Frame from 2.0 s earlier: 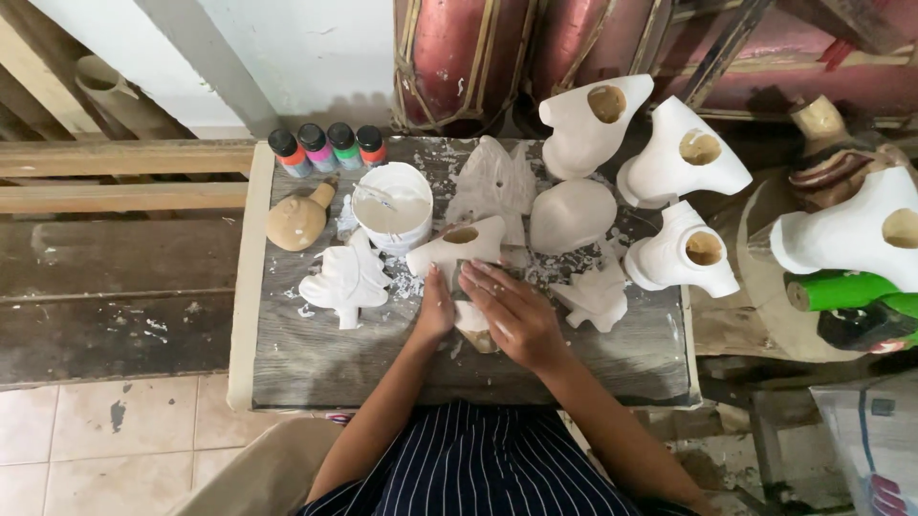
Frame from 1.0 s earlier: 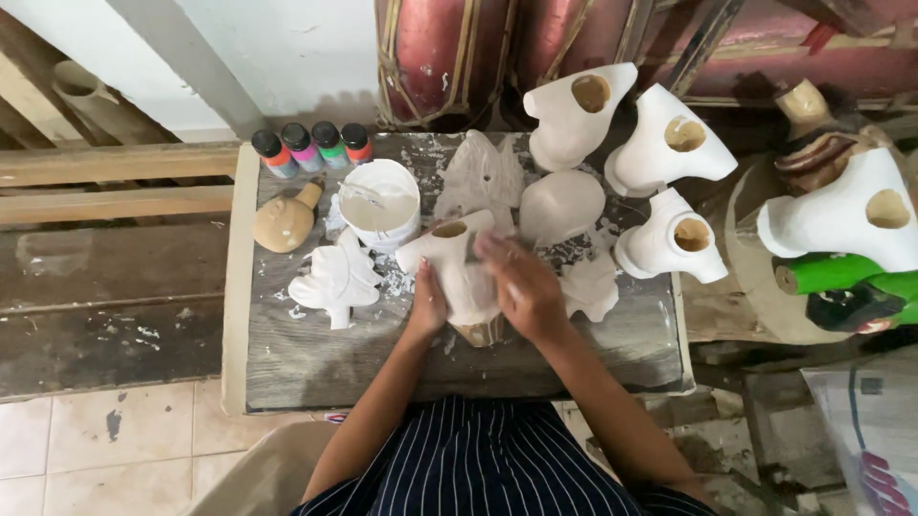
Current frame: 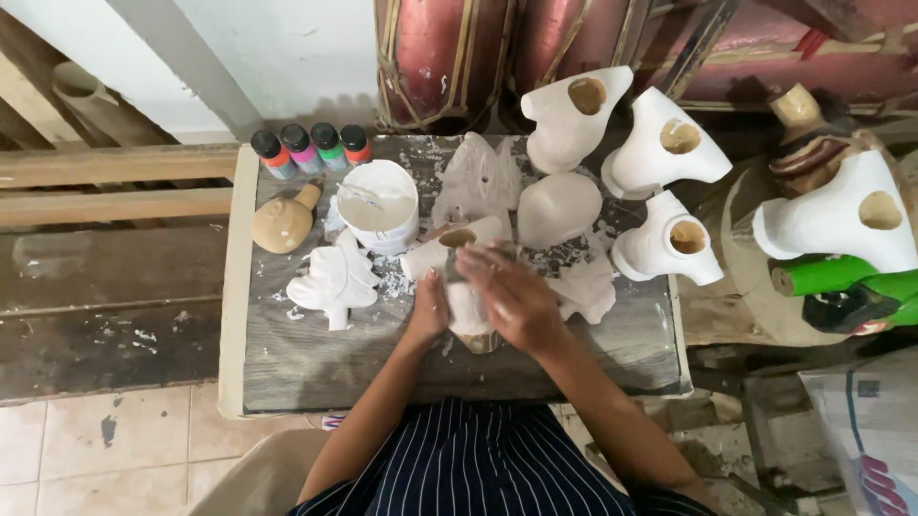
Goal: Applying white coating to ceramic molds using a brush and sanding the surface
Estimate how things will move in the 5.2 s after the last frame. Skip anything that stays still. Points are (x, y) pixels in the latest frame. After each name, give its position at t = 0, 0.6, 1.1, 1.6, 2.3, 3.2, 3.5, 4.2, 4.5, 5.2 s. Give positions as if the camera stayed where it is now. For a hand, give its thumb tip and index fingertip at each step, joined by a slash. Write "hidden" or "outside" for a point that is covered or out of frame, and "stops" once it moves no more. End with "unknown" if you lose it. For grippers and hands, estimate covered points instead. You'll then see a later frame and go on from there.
gray sandpaper piece: (458, 264) (523, 241) (494, 253) (489, 266) (517, 229) (506, 247) (499, 251) (529, 216) (524, 213) (492, 248)
left hand: (435, 268)/(457, 281) (458, 269)/(463, 286) (454, 256)/(459, 244) (447, 300)/(440, 270) (449, 263)/(463, 266) (474, 293)/(473, 263) (477, 309)/(478, 260) (489, 322)/(476, 261) (490, 321)/(475, 251) (492, 327)/(473, 250)
right hand: (485, 265)/(472, 254) (541, 248)/(531, 255) (498, 279)/(485, 268) (501, 279)/(483, 268) (515, 259)/(497, 244) (519, 264)/(494, 250) (515, 277)/(489, 261) (541, 248)/(514, 232) (535, 244)/(504, 230) (517, 265)/(487, 251)

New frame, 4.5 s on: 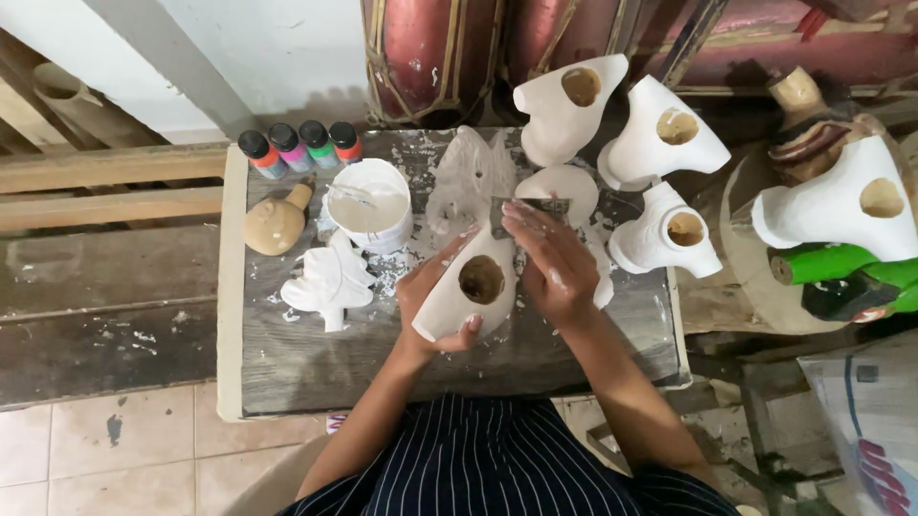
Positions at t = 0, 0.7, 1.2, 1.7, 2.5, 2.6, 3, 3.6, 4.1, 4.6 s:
white-coated wooden torso figure: (473, 287) (465, 292) (462, 289) (458, 284) (453, 297) (452, 296) (456, 294) (457, 301) (449, 292) (446, 282)
gray sandpaper piece: (519, 212) (487, 250) (505, 237) (509, 234) (484, 291) (497, 262) (493, 264) (492, 246) (462, 296) (447, 320)
left hand: (487, 323)/(471, 252) (489, 329)/(468, 250) (465, 325)/(452, 259) (399, 267)/(421, 240) (397, 248)/(436, 231) (396, 244)/(437, 227) (395, 238)/(436, 222) (407, 227)/(449, 219) (415, 230)/(446, 218) (415, 222)/(441, 212)
right hand: (532, 244)/(500, 230) (513, 266)/(483, 253) (525, 260)/(497, 248) (518, 273)/(492, 262) (505, 315)/(478, 291) (513, 305)/(485, 277) (507, 293)/(480, 274) (505, 285)/(476, 268) (485, 324)/(460, 306) (454, 340)/(440, 341)

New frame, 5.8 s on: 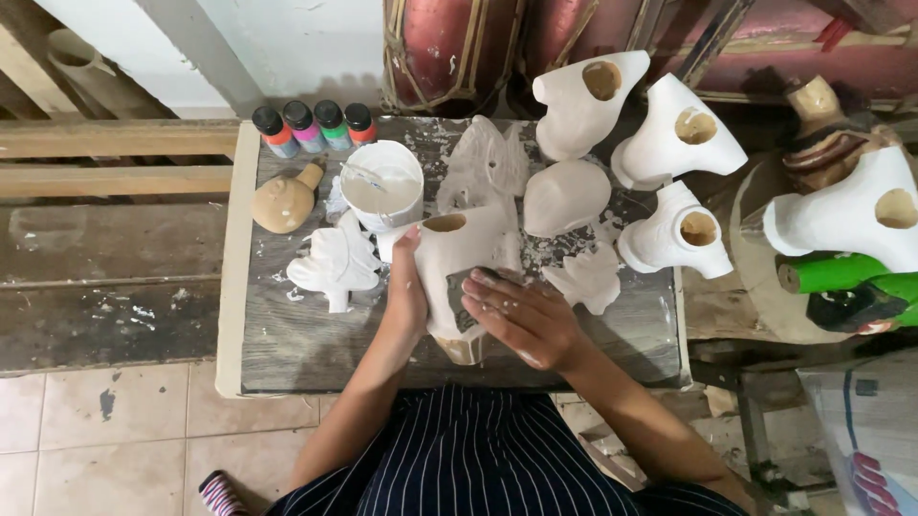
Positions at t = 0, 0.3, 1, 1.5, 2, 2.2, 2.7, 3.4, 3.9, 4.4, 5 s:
white-coated wooden torso figure: (453, 275) (468, 287) (467, 290) (469, 292) (462, 282) (457, 274) (467, 271) (471, 263) (468, 271) (466, 264) (463, 261)
gray sandpaper piece: (468, 292) (521, 223) (555, 241) (545, 231) (512, 250) (509, 252) (486, 261) (466, 272) (478, 241) hidden hidden
left hand: (436, 198)/(451, 197) (451, 215)/(464, 211) (471, 262)/(453, 249) (467, 235)/(449, 239) (480, 266)/(411, 250) (490, 293)/(399, 243) (491, 328)/(439, 247) (488, 327)/(443, 249) (488, 327)/(443, 247) (488, 326)/(441, 253) (487, 328)/(441, 256)
right hand: (474, 313)/(460, 305) (543, 235)/(534, 230) (564, 212)/(563, 220) (554, 233)/(556, 238) (526, 254)/(523, 249) (510, 258)/(514, 251) (495, 276)/(473, 265) (469, 292)/(455, 282) (478, 264)/(467, 251) (460, 277)/(454, 270) (461, 276)/(456, 271)

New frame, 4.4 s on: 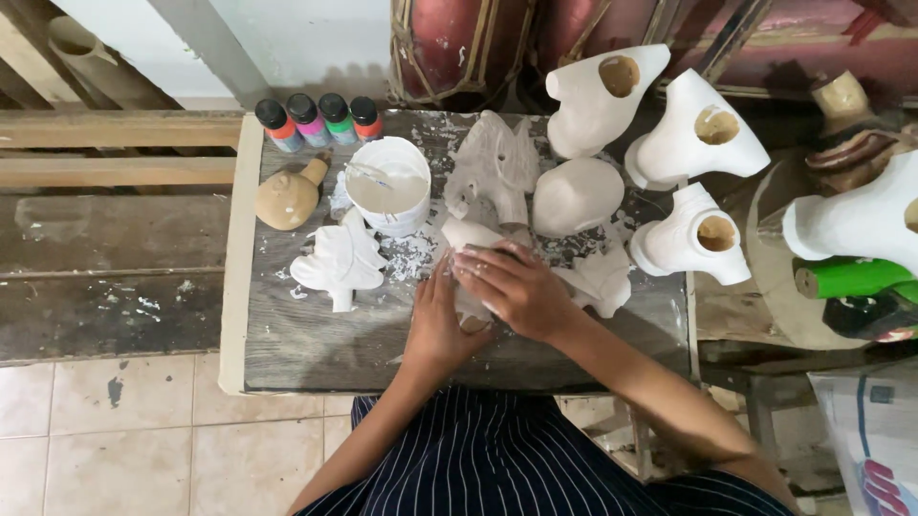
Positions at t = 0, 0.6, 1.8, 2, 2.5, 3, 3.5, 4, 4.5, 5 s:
gray sandpaper piece: hidden hidden hidden (490, 242) (483, 261) (487, 271) (503, 253) hidden hidden hidden
right hand: (469, 275)/(463, 268) (470, 274)/(465, 268) (474, 283)/(467, 275) (489, 268)/(477, 255) (486, 281)/(475, 268) (500, 293)/(476, 273) (516, 284)/(490, 259) (486, 290)/(464, 272) (475, 253)/(463, 245) (485, 246)/(475, 239)

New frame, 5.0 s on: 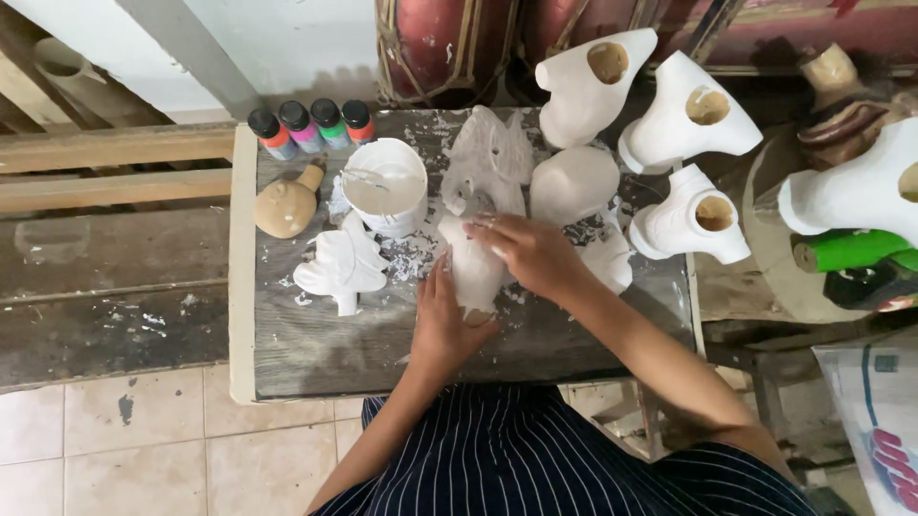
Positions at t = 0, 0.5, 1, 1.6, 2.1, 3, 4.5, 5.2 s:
gray sandpaper piece: hidden hidden hidden (490, 262) (518, 240) (587, 236) (504, 230) (555, 200)
left hand: (499, 322)/(448, 253) (500, 323)/(449, 255) (500, 326)/(449, 252) (498, 323)/(449, 252) (496, 323)/(447, 252) (488, 353)/(443, 268) (503, 327)/(475, 271) (490, 341)/(450, 270)
right hand: (484, 244)/(474, 238) (475, 283)/(463, 275) (488, 283)/(473, 271) (503, 283)/(478, 267) (522, 263)/(496, 244) (595, 235)/(599, 231) (510, 255)/(495, 249) (566, 201)/(548, 193)

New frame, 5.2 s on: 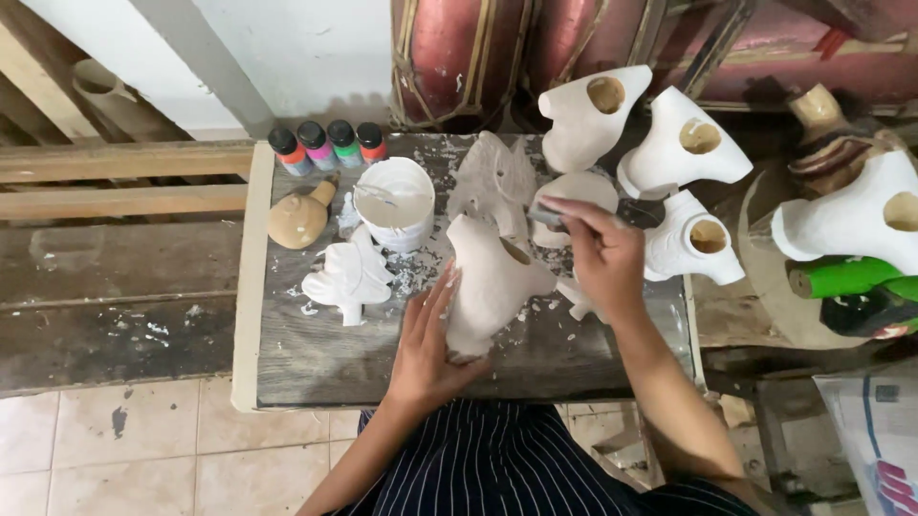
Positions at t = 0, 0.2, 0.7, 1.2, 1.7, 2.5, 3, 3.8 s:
white-coated wooden torso figure: (488, 284) (479, 288) (484, 294) (481, 298) (476, 292) (473, 276) (472, 271) (465, 267)
gray sandpaper piece: (551, 214) (559, 226) (567, 238) (529, 248) (492, 264) (494, 262) (492, 274) (479, 269)
left hand: (487, 349)/(450, 278) (489, 360)/(440, 275) (451, 316)/(469, 300) (437, 304)/(474, 317) (441, 297)/(477, 310) (443, 286)/(467, 299) (436, 282)/(464, 292) (431, 281)/(463, 286)
right hand: (562, 215)/(545, 207) (575, 218)/(568, 205) (580, 243)/(582, 242) (528, 285)/(511, 274) (496, 291)/(479, 281) (510, 287)/(491, 275) (502, 288)/(484, 278) (502, 283)/(481, 268)

